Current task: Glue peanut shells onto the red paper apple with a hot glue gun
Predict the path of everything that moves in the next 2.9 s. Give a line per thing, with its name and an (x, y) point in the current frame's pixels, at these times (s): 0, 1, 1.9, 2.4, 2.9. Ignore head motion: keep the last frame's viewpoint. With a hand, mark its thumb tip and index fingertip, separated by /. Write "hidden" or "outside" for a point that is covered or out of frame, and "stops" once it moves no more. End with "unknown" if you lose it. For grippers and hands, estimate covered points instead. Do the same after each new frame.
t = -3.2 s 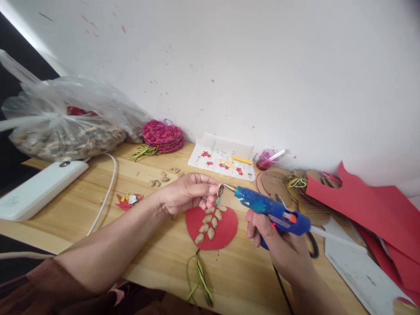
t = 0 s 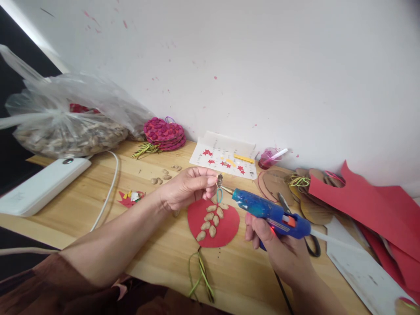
blue hot glue gun: (270, 214) (247, 202) (254, 203) (248, 201) (247, 201)
small tan peanut shell: (219, 180) (197, 225) hidden hidden hidden
left hand: (220, 180)/(213, 187) (200, 231)/(193, 227) (210, 238)/(207, 235) (205, 230)/(199, 231) (205, 228)/(199, 231)
right hand: (253, 218)/(249, 230) (239, 205)/(232, 206) (246, 204)/(238, 210) (240, 203)/(233, 209) (239, 204)/(231, 208)

